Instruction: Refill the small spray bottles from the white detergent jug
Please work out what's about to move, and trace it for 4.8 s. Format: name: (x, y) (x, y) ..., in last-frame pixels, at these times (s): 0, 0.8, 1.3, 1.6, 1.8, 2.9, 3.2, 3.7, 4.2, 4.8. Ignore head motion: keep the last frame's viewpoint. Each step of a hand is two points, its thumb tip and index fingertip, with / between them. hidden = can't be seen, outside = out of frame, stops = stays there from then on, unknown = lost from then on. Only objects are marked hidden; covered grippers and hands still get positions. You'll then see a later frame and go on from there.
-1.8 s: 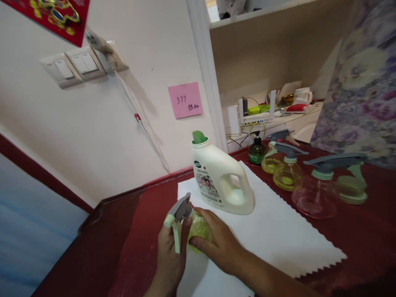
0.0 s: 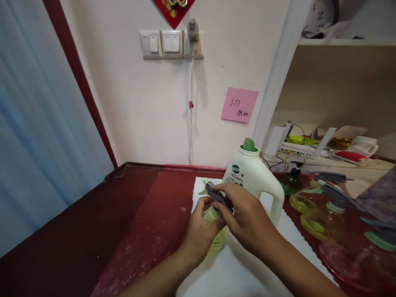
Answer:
left hand: (229, 213)/(219, 200) (226, 211)/(216, 201) (218, 206)/(225, 204) (230, 212)/(218, 201) (228, 211)/(220, 201) (223, 207)/(225, 199) (228, 211)/(218, 202) (230, 213)/(220, 198) (224, 208)/(227, 199) (227, 211)/(224, 201)

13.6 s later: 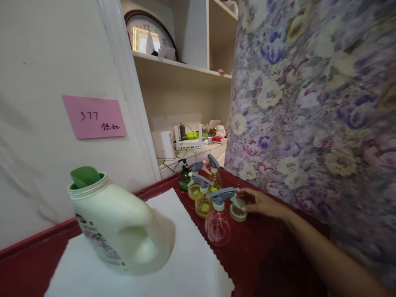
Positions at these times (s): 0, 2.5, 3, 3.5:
pink spray bottle: (218, 223) (225, 198) (225, 204) (225, 204)
translucent pale green jug cap: (238, 210) (232, 234) stops
right hand: (239, 206)/(235, 194) (224, 200)/(225, 188) (236, 220)/(232, 208) outside

